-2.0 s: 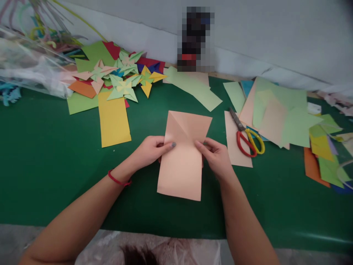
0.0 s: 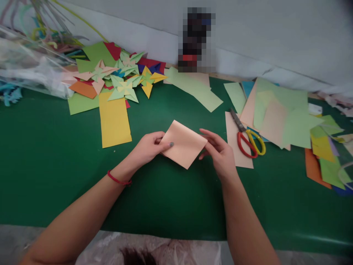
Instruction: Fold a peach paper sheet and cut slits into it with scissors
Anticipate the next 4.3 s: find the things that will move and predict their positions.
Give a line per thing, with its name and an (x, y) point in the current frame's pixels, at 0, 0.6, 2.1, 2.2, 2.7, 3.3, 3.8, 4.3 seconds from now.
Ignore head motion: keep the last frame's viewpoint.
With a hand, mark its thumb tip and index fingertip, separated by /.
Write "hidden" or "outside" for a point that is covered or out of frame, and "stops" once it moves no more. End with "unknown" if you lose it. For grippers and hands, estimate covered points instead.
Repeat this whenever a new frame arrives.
peach paper sheet: (184, 144) (180, 153) (189, 152) (188, 153) (186, 153) (186, 157) (184, 157) (182, 157)
left hand: (175, 143)/(173, 145) (171, 138)/(171, 134) (174, 141)/(173, 142) (174, 141)/(172, 142) (173, 140)/(170, 142) (173, 142)/(173, 144) (172, 141)/(173, 140) (172, 139)/(172, 139)
right hand: (206, 142)/(200, 131) (188, 155)/(184, 146) (198, 145)/(195, 141) (197, 146)/(194, 141) (197, 147)/(191, 140) (198, 145)/(196, 144) (197, 146)/(195, 146) (195, 146)/(195, 147)

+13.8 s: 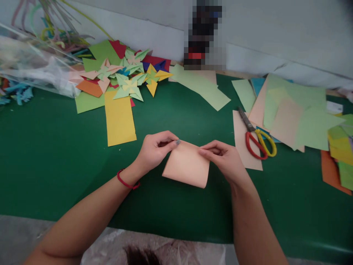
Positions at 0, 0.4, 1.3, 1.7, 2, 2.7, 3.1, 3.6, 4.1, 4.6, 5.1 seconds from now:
peach paper sheet: (187, 164) (184, 163) (183, 162) (187, 178) (189, 184) (190, 177) (188, 178) (187, 184) (187, 184) (189, 181) (193, 174)
left hand: (178, 142)/(178, 145) (175, 139)/(175, 141) (175, 138)/(174, 141) (181, 149)/(184, 153) (185, 155)/(188, 159) (186, 153)/(187, 155) (185, 154)/(187, 158) (187, 158)/(189, 162) (185, 157)/(188, 161) (185, 156)/(188, 159) (177, 156)/(177, 159)
right hand: (199, 152)/(201, 151) (201, 151)/(199, 152) (199, 153)/(198, 154) (197, 158)/(193, 159) (194, 160)/(190, 162) (195, 156)/(193, 159) (194, 156)/(190, 155) (192, 157)/(191, 159) (190, 158)/(189, 158) (192, 154)/(190, 157) (200, 148)/(199, 150)

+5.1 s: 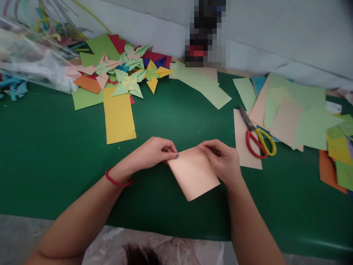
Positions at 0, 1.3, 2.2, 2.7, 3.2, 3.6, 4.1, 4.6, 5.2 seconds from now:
peach paper sheet: (194, 172) (196, 167) (194, 165) (197, 157) (201, 155) (198, 154) (192, 171) (189, 172) (189, 171)
left hand: (178, 155)/(177, 158) (181, 150)/(181, 148) (183, 152)/(172, 157) (183, 142)/(181, 147) (188, 144)/(186, 146) (185, 140)/(182, 153) (187, 148)/(189, 151) stops
right hand: (201, 147)/(200, 148) (206, 143)/(205, 144) (208, 144)/(206, 144) (215, 138)/(215, 138) (222, 137)/(221, 138) (219, 136)/(218, 137) (199, 146)/(198, 147) (196, 149)/(195, 147) (196, 148)/(195, 150)

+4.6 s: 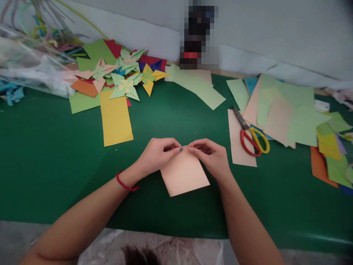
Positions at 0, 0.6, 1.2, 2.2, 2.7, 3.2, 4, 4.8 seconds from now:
right hand: (190, 149)/(190, 147) (191, 148)/(190, 149) (190, 147)/(190, 150) (189, 148)/(188, 150) (189, 148)/(188, 150) (189, 148)/(188, 150) (189, 149)/(191, 155) (190, 153)/(188, 155)

